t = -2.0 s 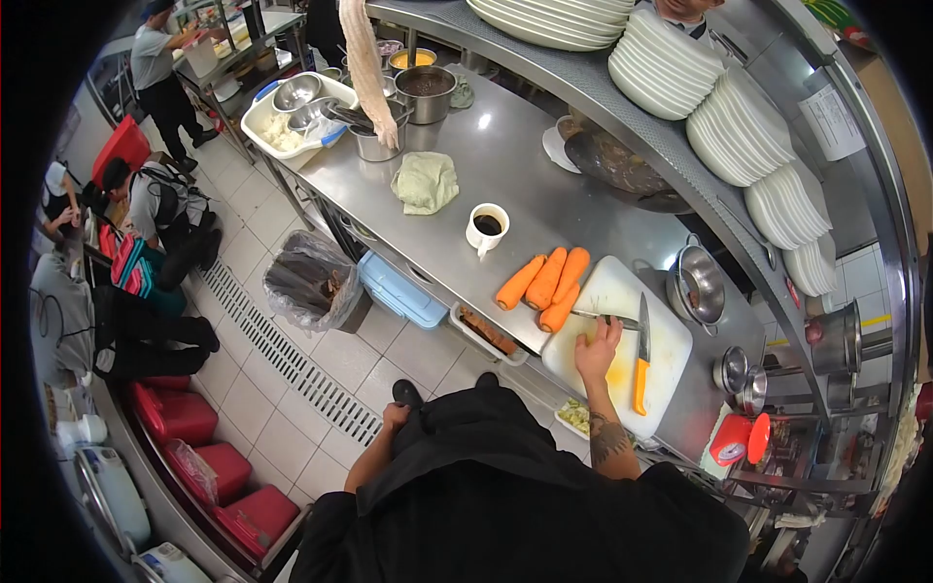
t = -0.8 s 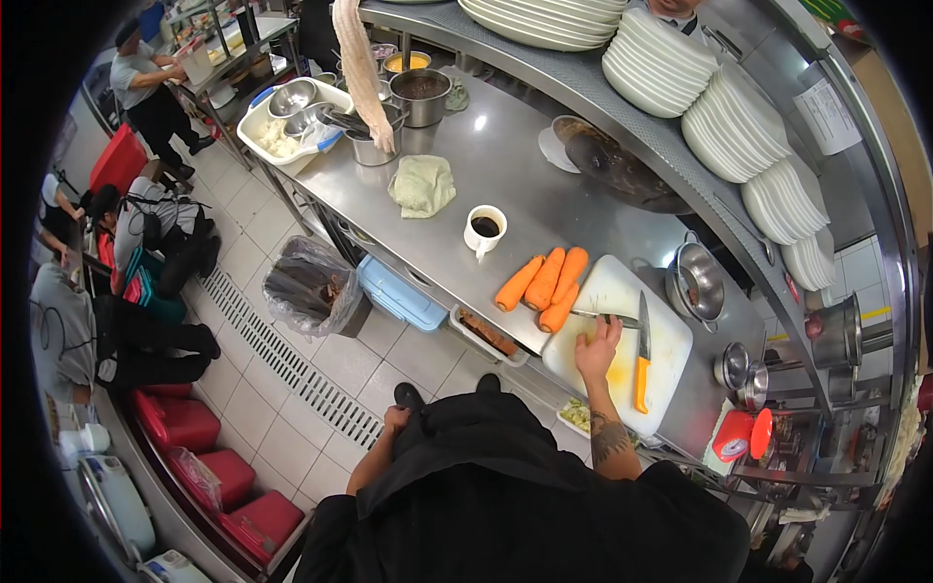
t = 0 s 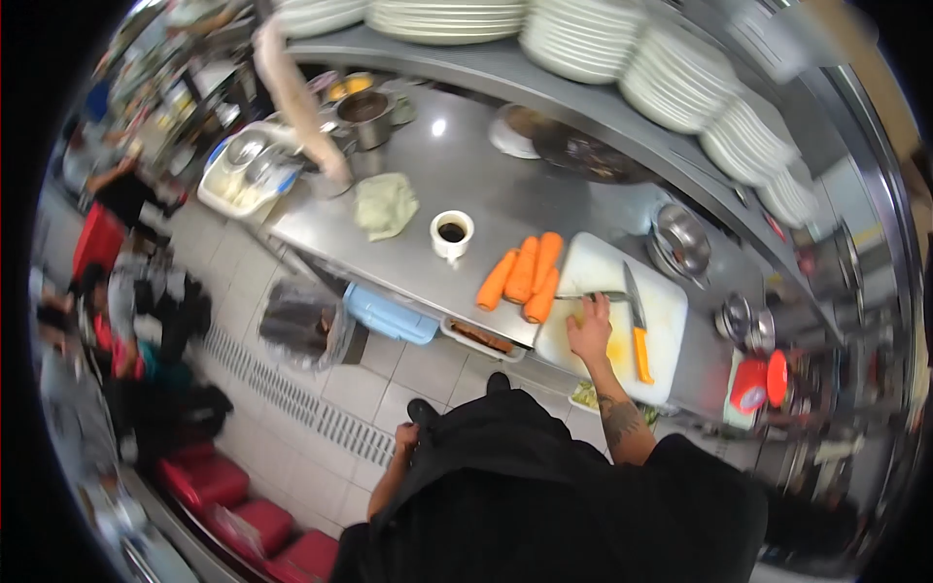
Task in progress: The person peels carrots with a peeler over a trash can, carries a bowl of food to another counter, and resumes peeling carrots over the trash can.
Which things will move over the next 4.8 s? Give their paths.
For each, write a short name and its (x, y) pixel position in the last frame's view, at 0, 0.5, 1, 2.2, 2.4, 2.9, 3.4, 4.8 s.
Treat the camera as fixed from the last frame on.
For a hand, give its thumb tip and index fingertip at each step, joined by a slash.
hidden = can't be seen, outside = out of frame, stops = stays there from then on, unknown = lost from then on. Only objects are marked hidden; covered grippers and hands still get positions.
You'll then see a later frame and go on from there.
metal tongs: hidden hidden hidden (307, 157) (301, 147) (631, 200) (679, 252) hidden
left hand: (420, 422)/(418, 423) (419, 430)/(420, 425) (412, 412)/(411, 415) (336, 415)/(341, 414) (344, 413)/(348, 413) (357, 403)/(361, 404) (379, 386)/(380, 385) (402, 458)/(407, 459)
right hand: (574, 314)/(586, 295) (684, 287)/(684, 289) (515, 250)/(512, 250) (332, 154)/(334, 150) (333, 143)/(338, 140) (617, 188)/(630, 187) (690, 265)/(696, 275) (609, 188)/(617, 179)

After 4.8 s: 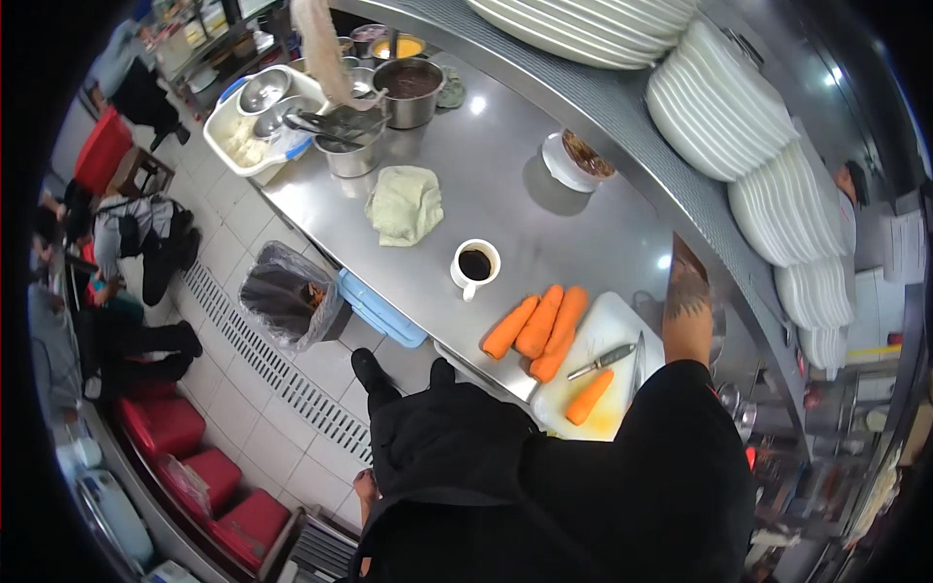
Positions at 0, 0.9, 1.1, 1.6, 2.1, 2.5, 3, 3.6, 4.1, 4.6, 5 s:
white bowl of noodle soup on a plate: (580, 159) (580, 159) (580, 159) (580, 159) (580, 159) (580, 159) (580, 159) (580, 159) (571, 165) (564, 170) (558, 174)
metal tongs: hidden (700, 340) (699, 341) (663, 247) (609, 152) (581, 149) (515, 145) (360, 94) hidden hidden hidden
left hand: (367, 463)/(372, 464) (357, 404)/(360, 404) (357, 415)/(361, 416) (362, 427)/(365, 428) (373, 463)/(377, 463) (369, 459)/(373, 459) (339, 395)/(344, 396) (329, 449)/(327, 452) (288, 237)/(291, 233) (523, 138)/(520, 141) (534, 143)/(532, 140)
right hand: (659, 265)/(670, 257) (707, 353)/(711, 355) (707, 355)/(711, 356) (710, 297)/(714, 292) (680, 275)/(684, 270) (676, 262)/(678, 257) (548, 164)/(547, 150) (389, 85)/(396, 90) (616, 211)/(618, 209) (615, 192)/(615, 190) (610, 177)/(607, 175)

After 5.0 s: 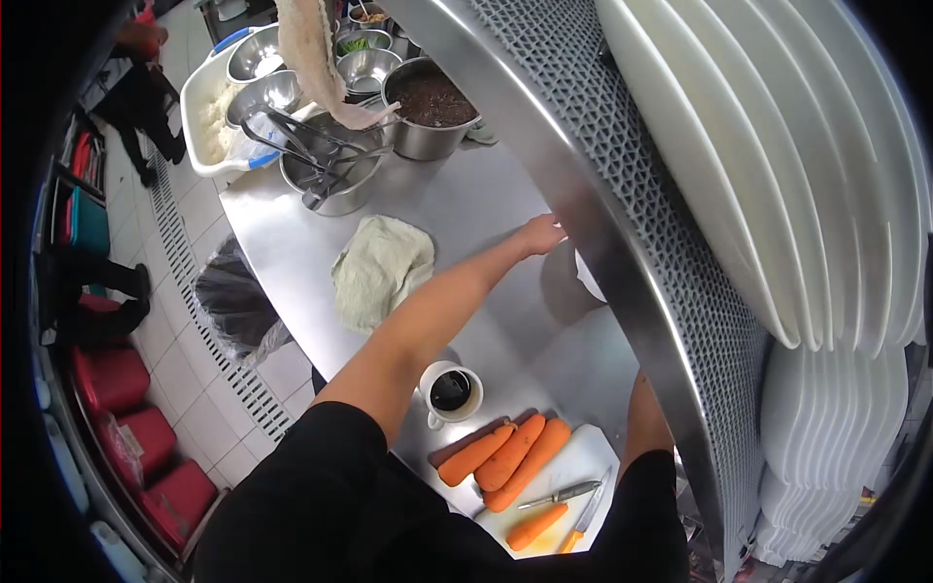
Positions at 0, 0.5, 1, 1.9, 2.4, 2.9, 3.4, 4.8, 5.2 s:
white bowl of noodle soup on a plate: (586, 268) (580, 258) (551, 258) (290, 389) (102, 461) hidden hidden hidden hidden
left hand: (572, 226)/(571, 216) (562, 221)/(550, 236) (516, 240)/(505, 240) (231, 366)/(253, 339) (113, 451)/(121, 426) unknown
right hand: (644, 294)/(640, 287) (640, 281)/(630, 272) (622, 253)/(600, 243) (435, 266)/(392, 278) (134, 347)/(147, 353) (56, 336)/(65, 352) unknown

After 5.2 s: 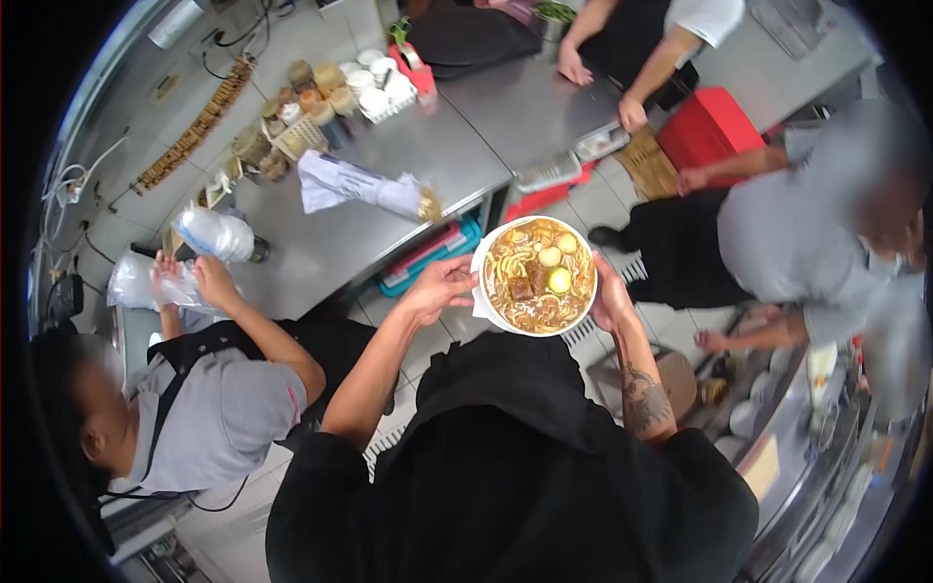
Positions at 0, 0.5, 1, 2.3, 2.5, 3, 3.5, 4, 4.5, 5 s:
white bowl of noodle soup on a plate: (538, 275) (485, 88) (458, 82) (389, 108) stops
long white paper-wrapped bundle: (367, 187) (367, 187) (367, 187) (335, 177) (340, 183) (364, 185) (367, 189) (376, 193) (366, 199) (366, 199)
left hand: (480, 272)/(482, 258) (450, 161)/(447, 160) (437, 164)/(431, 162) (351, 213)/(353, 216) (360, 237)/(363, 237) (373, 176)/(343, 184) (375, 184)/(351, 185) (374, 182)/(353, 185) (398, 358)/(396, 358) (495, 505)/(498, 504)
right hand: (594, 248)/(565, 252) (506, 107)/(496, 125) (472, 102)/(465, 121) (368, 194)/(377, 173) (372, 202)/(386, 178) (393, 232)/(403, 189) (368, 191)/(379, 175) (468, 123)/(410, 146) (489, 184)/(444, 220) (421, 445)/(419, 447)

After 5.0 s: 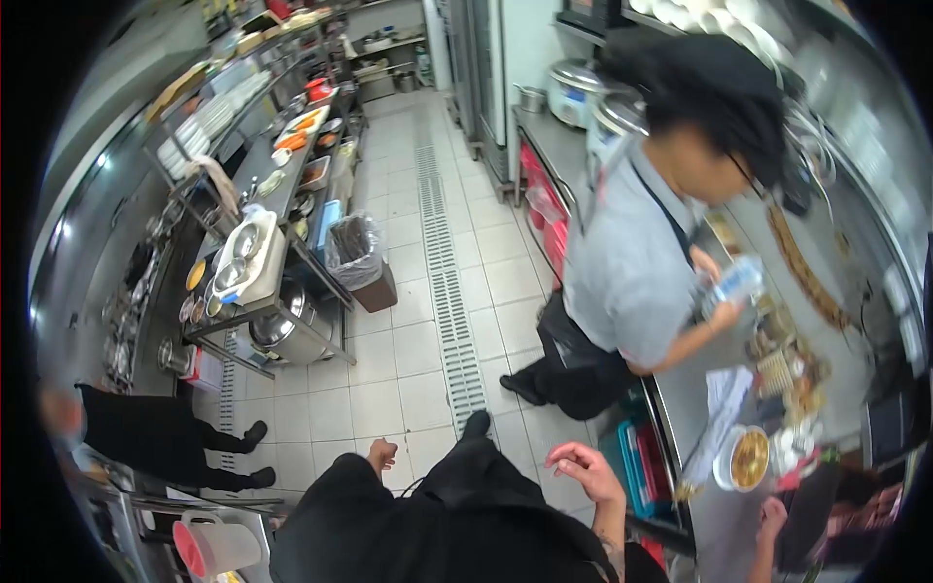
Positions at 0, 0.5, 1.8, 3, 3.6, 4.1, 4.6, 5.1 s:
carrot: (290, 143) (290, 143) (290, 143) (290, 122) (308, 150) (318, 161) (322, 171) (333, 167)
dark-handled peeler: hidden hidden (291, 106) (276, 112) (298, 117) (303, 122) (302, 134) (314, 140)
left hand: (395, 445)/(394, 447) (355, 378)/(355, 382) (322, 159)/(322, 159) (295, 121)/(288, 128) (303, 156)/(303, 157) (317, 167)/(314, 170) (323, 178)/(320, 181) (334, 174)/(331, 175)
right hand: (559, 460)/(553, 455) (411, 288)/(413, 294) (347, 118)/(348, 121) (280, 122)/(276, 124) (303, 131)/(302, 137) (310, 137)/(307, 144) (309, 149)/(307, 155) (323, 157)/(325, 163)

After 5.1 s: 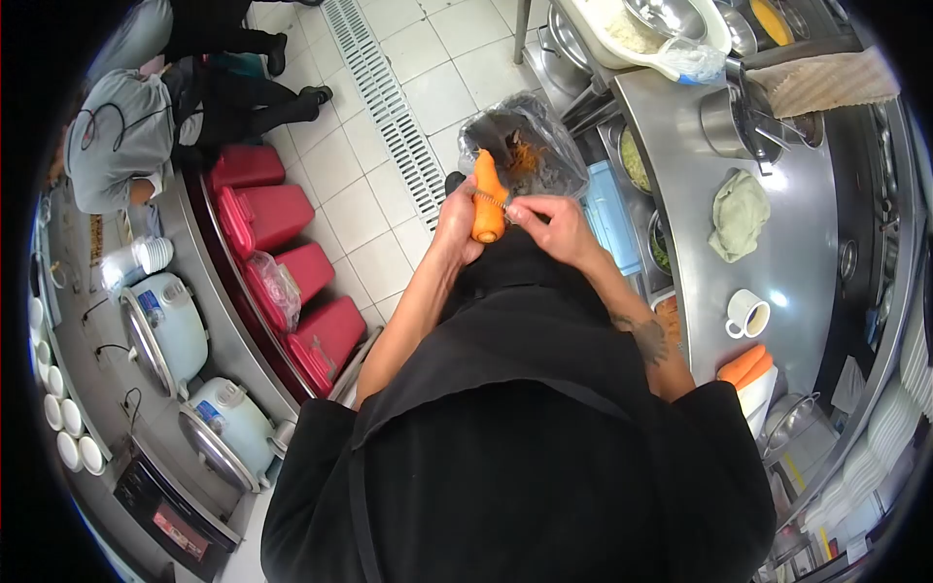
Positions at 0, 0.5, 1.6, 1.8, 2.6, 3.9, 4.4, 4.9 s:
carrot: (487, 197) (495, 212) (485, 200) (481, 209) (479, 169) (482, 171) (481, 180) (493, 214)
dark-handled peeler: (504, 207) (522, 172) (506, 181) (500, 184) (506, 175) (507, 188) (507, 192) (509, 176)
left hand: (470, 173)/(494, 181) (483, 185)/(505, 197) (466, 173)/(489, 180) (467, 182)/(488, 192) (456, 150)/(476, 149) (463, 151)/(484, 151) (468, 158)/(488, 164) (482, 183)/(501, 197)
right hand: (515, 208)/(514, 202) (521, 169)/(521, 186) (506, 186)/(506, 188) (498, 179)/(501, 193) (516, 181)/(519, 173) (516, 192)/(519, 185) (510, 189)/(510, 187) (494, 175)/(502, 180)

